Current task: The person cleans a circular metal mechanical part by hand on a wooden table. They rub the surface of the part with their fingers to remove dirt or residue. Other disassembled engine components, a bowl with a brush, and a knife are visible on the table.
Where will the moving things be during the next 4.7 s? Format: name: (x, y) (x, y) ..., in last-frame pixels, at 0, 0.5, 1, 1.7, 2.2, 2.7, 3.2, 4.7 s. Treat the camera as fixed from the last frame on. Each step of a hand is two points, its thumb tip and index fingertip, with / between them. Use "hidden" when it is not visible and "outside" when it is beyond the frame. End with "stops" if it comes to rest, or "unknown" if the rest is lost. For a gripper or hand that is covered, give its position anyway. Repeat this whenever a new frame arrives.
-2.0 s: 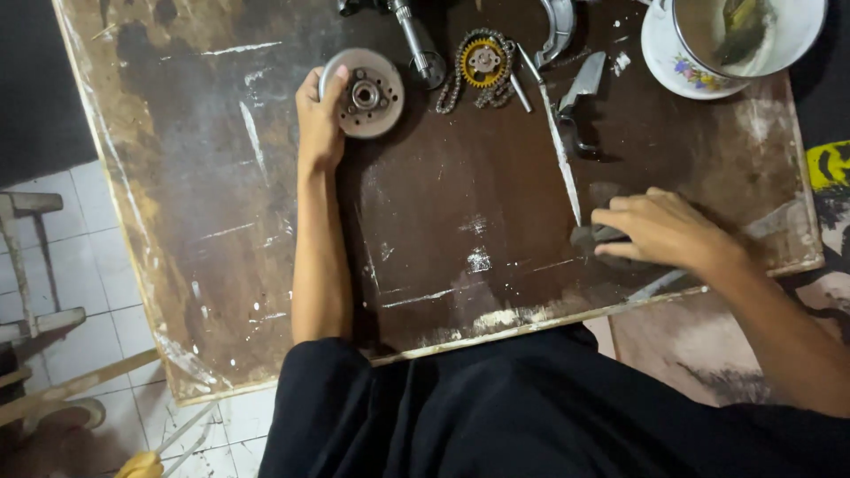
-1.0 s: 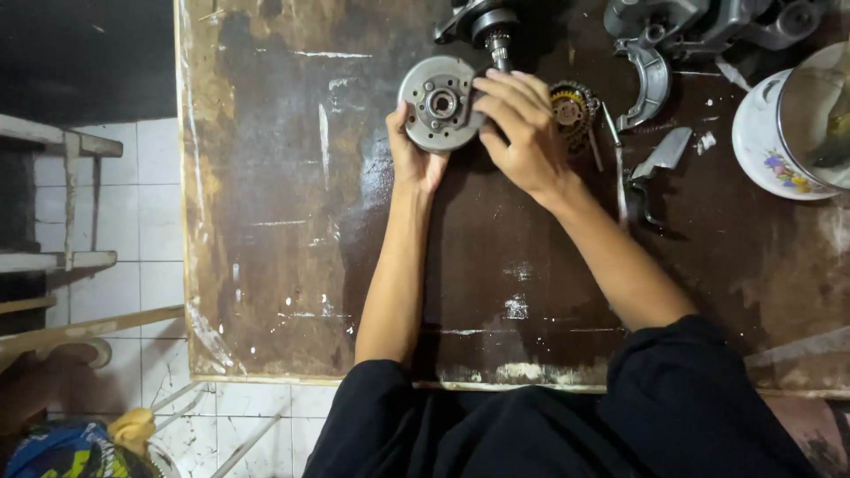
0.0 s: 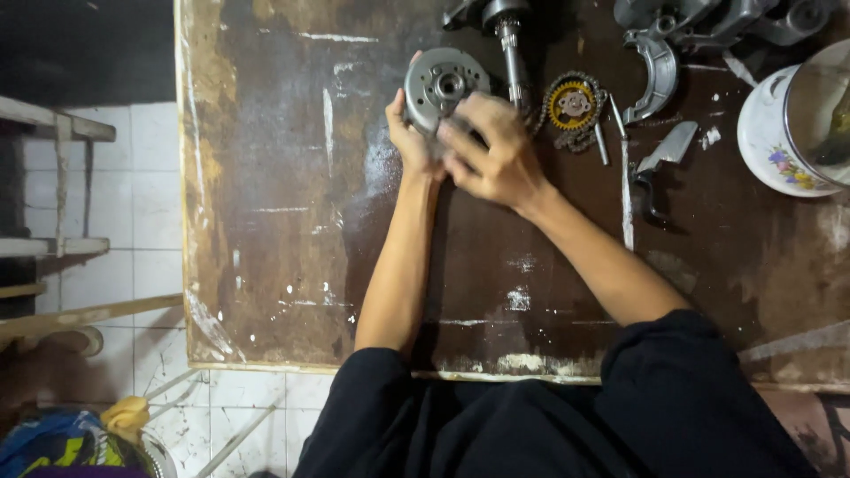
round metal flywheel rotor: (446, 90) (446, 97) (443, 95) (454, 98) (443, 90) (462, 94) (481, 84) (489, 78)
small dark piece of sandpaper: (452, 126) (484, 76) (478, 97) (467, 108) (498, 77) (512, 61) (478, 113) (481, 107)
left hand: (396, 93)/(423, 54) (396, 88)/(427, 48) (395, 90)/(425, 56) (417, 86)/(442, 50) (397, 85)/(426, 43) (402, 74)/(459, 42) (441, 66)/(485, 38) (447, 53)/(492, 38)
right hand: (451, 158)/(445, 123) (462, 142)/(472, 98) (452, 152)/(462, 108) (462, 149)/(464, 102) (508, 103)/(494, 72) (533, 65)/(520, 41) (476, 134)/(475, 93) (482, 126)/(487, 80)

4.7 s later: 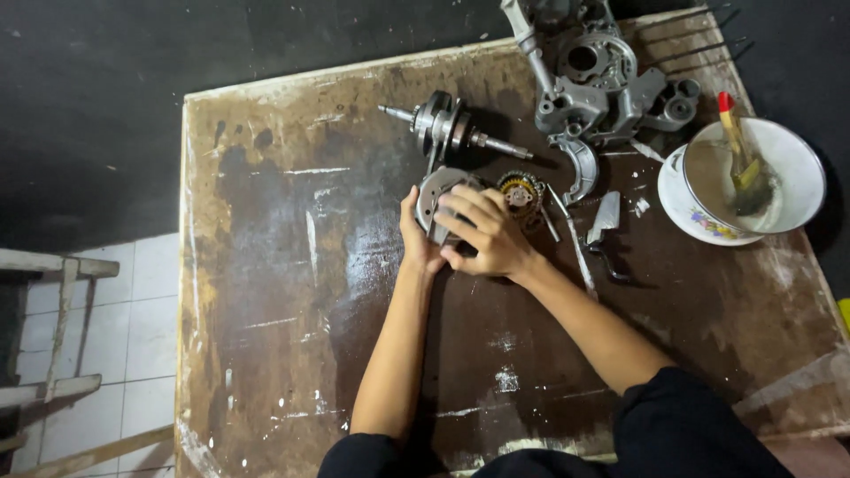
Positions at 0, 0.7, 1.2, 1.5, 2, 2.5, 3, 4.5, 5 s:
round metal flywheel rotor: (448, 203) (451, 204) (451, 202) (450, 202) (450, 204) (421, 206) (433, 207) (446, 207) (448, 206)
small dark piece of sandpaper: (444, 226) (467, 204) (463, 205) (450, 224) (446, 226) (473, 229) (490, 186) (449, 216) (461, 202)
left hand: (411, 189)/(445, 174) (414, 188)/(453, 177) (415, 188)/(451, 177) (415, 188)/(447, 172) (414, 194)/(443, 170) (379, 207)/(405, 170) (394, 203)/(418, 170) (412, 197)/(437, 169) (413, 195)/(437, 166)
right hand: (447, 240)/(445, 205) (453, 228)/(453, 193) (453, 228)/(452, 194) (446, 235)/(447, 200) (444, 241)/(440, 212) (477, 228)/(472, 232) (490, 190)/(489, 182) (440, 248)/(439, 211) (442, 235)/(442, 197)

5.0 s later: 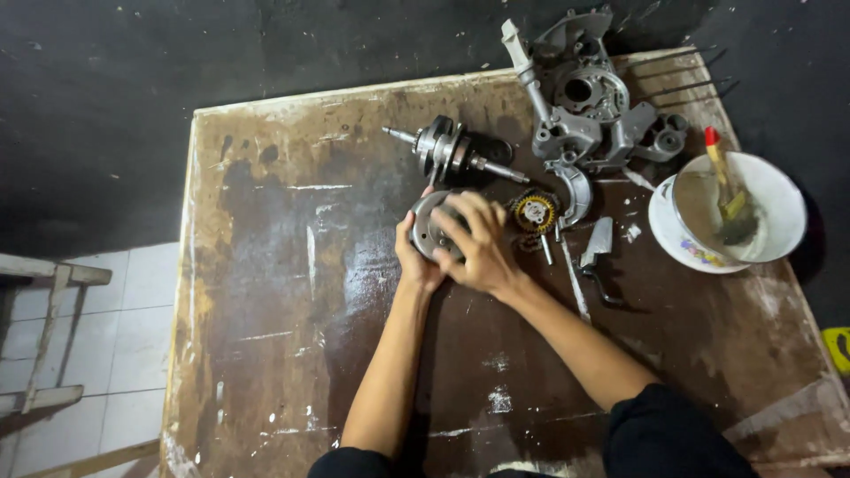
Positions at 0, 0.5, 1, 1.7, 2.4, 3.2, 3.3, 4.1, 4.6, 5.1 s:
small dark piece of sandpaper: (456, 220) (465, 214) (459, 218) (447, 235) (439, 242) (439, 241) (456, 225) (452, 231) (440, 244) (442, 245)
right hand: (436, 253)/(437, 215) (440, 250)/(451, 206) (440, 262)/(448, 209) (439, 268)/(432, 230) (435, 273)/(428, 239) (435, 277)/(427, 238) (444, 245)/(441, 215) (438, 250)/(438, 213) (435, 268)/(429, 235) (442, 267)/(434, 238)

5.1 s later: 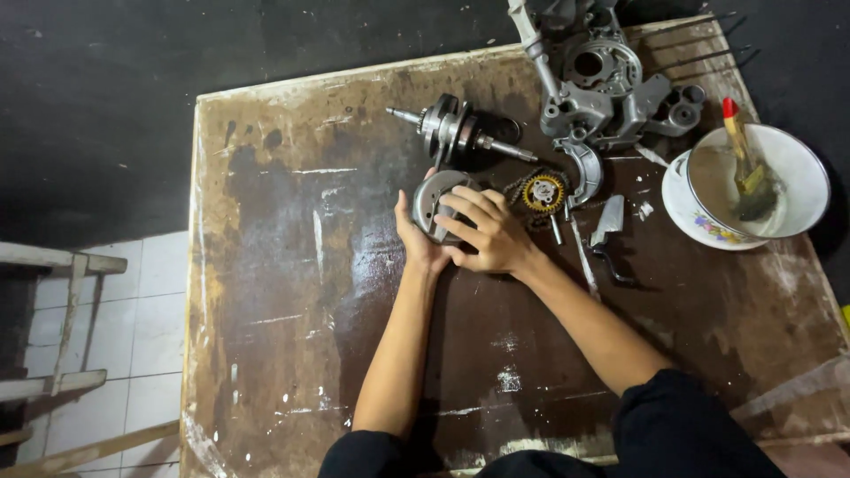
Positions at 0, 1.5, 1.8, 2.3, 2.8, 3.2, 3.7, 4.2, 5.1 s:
small dark piece of sandpaper: (448, 226) (465, 199) (462, 206) (465, 201) (464, 202) (451, 224) (456, 220) (453, 232) (451, 225)
right hand: (449, 248)/(440, 219) (453, 218)/(451, 187) (452, 224)/(450, 196) (455, 216)/(454, 187) (453, 218)/(451, 190) (445, 249)/(440, 223) (450, 239)/(445, 211) (448, 247)/(445, 216) (445, 248)/(441, 215)

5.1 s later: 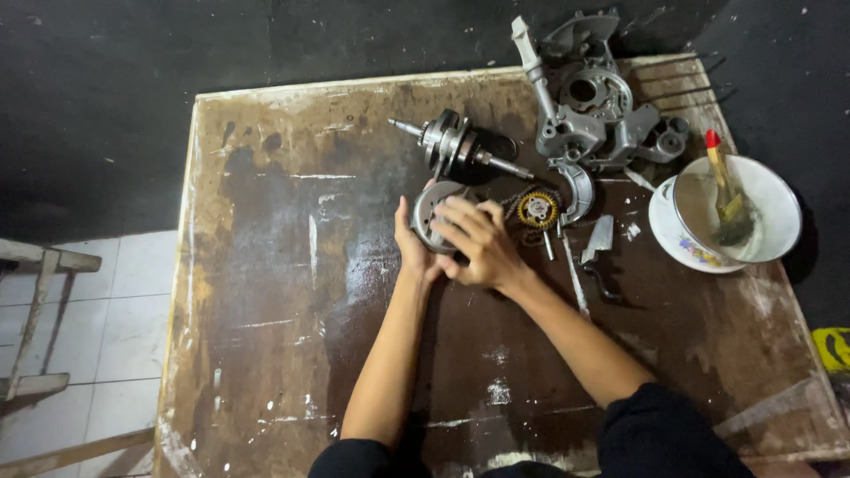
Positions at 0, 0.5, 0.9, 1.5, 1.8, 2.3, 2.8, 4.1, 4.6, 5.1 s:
small dark piece of sandpaper: (446, 234) (441, 235) (462, 211) (459, 217) (454, 229) (465, 207) (457, 220) (449, 231) stops
right hand: (440, 256)/(437, 224) (436, 265)/(433, 236) (450, 230)/(449, 200) (448, 235)/(446, 207) (445, 246)/(445, 219) (455, 223)/(455, 196) (446, 239)/(445, 213) (446, 251)/(440, 223) (443, 254)/(436, 227) (438, 256)/(435, 228)

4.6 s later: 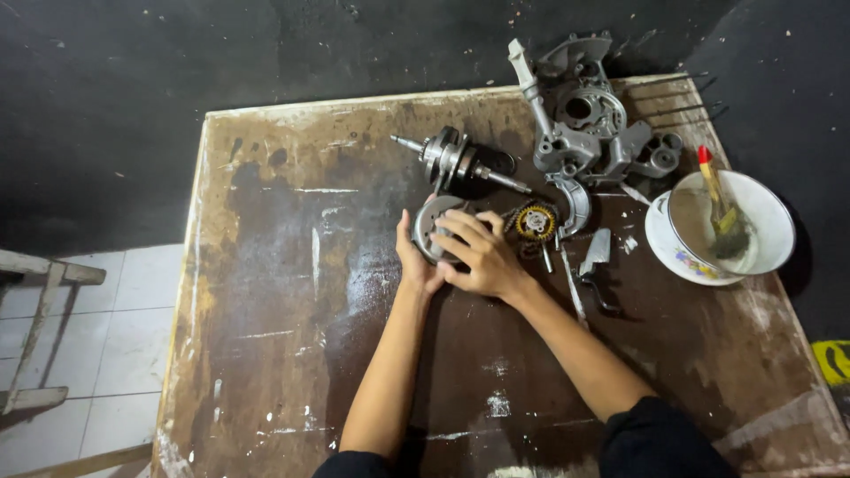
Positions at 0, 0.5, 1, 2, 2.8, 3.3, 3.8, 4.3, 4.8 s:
small dark piece of sandpaper: (446, 244) (442, 242) (449, 245) (455, 248) (448, 259) (453, 248) (470, 229) (725, 170) (717, 175)
left hand: (404, 212)/(439, 193) (402, 210)/(438, 191) (402, 212)/(438, 192) (397, 218)/(428, 204) (395, 224)/(420, 203) (394, 226)/(420, 206) (396, 224)/(424, 203) (403, 223)/(427, 202) (406, 225)/(431, 203)
right hand: (443, 265)/(436, 238) (437, 267)/(434, 240) (441, 262)/(438, 239) (444, 271)/(443, 243) (441, 276)/(440, 249) (440, 271)/(445, 237) (472, 227)/(467, 220) (725, 184)/(737, 170) (695, 223)/(694, 224)

